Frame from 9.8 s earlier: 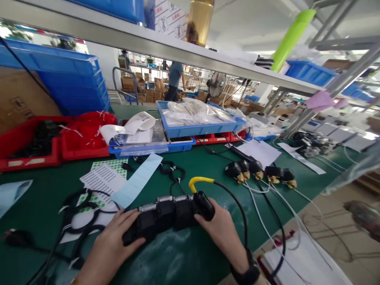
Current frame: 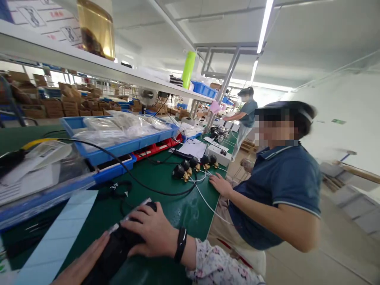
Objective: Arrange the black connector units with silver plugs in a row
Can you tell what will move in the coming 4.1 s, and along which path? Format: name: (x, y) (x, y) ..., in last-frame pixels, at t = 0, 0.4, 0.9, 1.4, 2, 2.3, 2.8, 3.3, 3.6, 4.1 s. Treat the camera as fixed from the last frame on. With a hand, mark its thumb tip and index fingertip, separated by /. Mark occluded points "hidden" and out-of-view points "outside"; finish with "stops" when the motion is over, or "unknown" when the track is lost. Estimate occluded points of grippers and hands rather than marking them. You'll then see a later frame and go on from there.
black connector unit with silver plug: (121, 240) (114, 247) stops
black connector unit with silver plug: (109, 256) outside stops
black connector unit with silver plug: (96, 275) outside stops
light blue label backing strip: (62, 234) (62, 234) (62, 234) (62, 234) (62, 234) (64, 220) (71, 227) stops
right hand: (124, 258)/(122, 222) (175, 200)/(170, 202) (143, 278)/(126, 275) (135, 281)/outside (158, 248)/(158, 251) (159, 248)/(158, 252) (128, 245)/(119, 224) outside outside outside/(65, 278)

